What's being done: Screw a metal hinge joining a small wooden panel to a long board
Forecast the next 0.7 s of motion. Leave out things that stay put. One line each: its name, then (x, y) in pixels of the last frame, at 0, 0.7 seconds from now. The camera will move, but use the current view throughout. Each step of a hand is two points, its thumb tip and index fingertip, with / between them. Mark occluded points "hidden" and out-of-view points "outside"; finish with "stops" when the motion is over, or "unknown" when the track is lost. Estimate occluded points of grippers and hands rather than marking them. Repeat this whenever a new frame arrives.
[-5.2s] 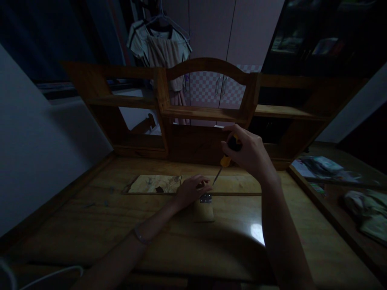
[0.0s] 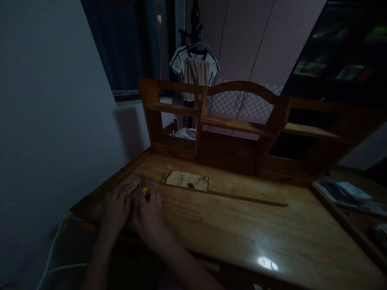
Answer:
right hand: (134, 211)/(135, 194) (223, 197)/(222, 180)

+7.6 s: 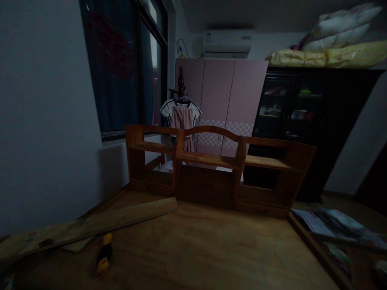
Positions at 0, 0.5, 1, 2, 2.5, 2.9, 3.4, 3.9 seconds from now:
long wooden board: (100, 223) (100, 223) (100, 223) (117, 209) (199, 209) (226, 231) (205, 228) (206, 228)
small wooden panel: (79, 243) (79, 243) (79, 243) (79, 242) (114, 249) (145, 256) (187, 265) (203, 266)

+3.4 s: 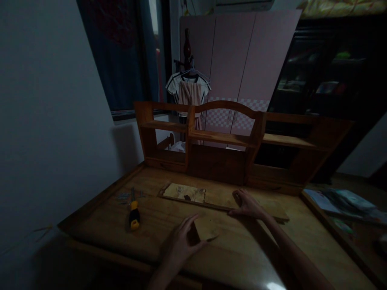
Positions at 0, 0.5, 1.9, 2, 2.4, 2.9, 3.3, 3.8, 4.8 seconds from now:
small wooden panel: (206, 228) (219, 230) (223, 225) stops
left hand: (203, 242)/(200, 217) (217, 245)/(219, 227) (219, 236)/(223, 225) (218, 236)/(221, 225) (220, 236)/(220, 225) (219, 236)/(219, 223) (220, 237)/(220, 220) (219, 236)/(220, 217) (221, 235)/(222, 211)
right hand: (232, 214)/(234, 196) (236, 211)/(235, 193) (235, 214)/(233, 192) (234, 213)/(233, 193) (233, 212)/(232, 194) (232, 213)/(232, 194) (232, 212)/(232, 194) (233, 212)/(232, 194) (234, 224)/(230, 195)

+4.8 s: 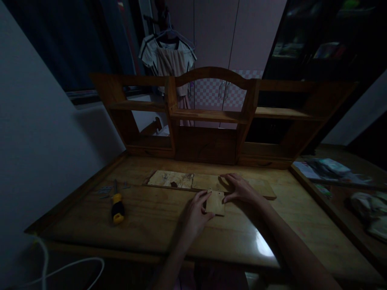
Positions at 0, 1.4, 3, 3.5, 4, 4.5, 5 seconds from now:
metal hinge: hidden hidden hidden hidden hidden (208, 173) (214, 179)
right hand: (225, 203)/(221, 176) (226, 196)/(224, 175) (245, 186)/(247, 194) (244, 190)/(246, 197) (240, 191)/(243, 198) (213, 180)/(211, 176) (219, 180)/(214, 178)

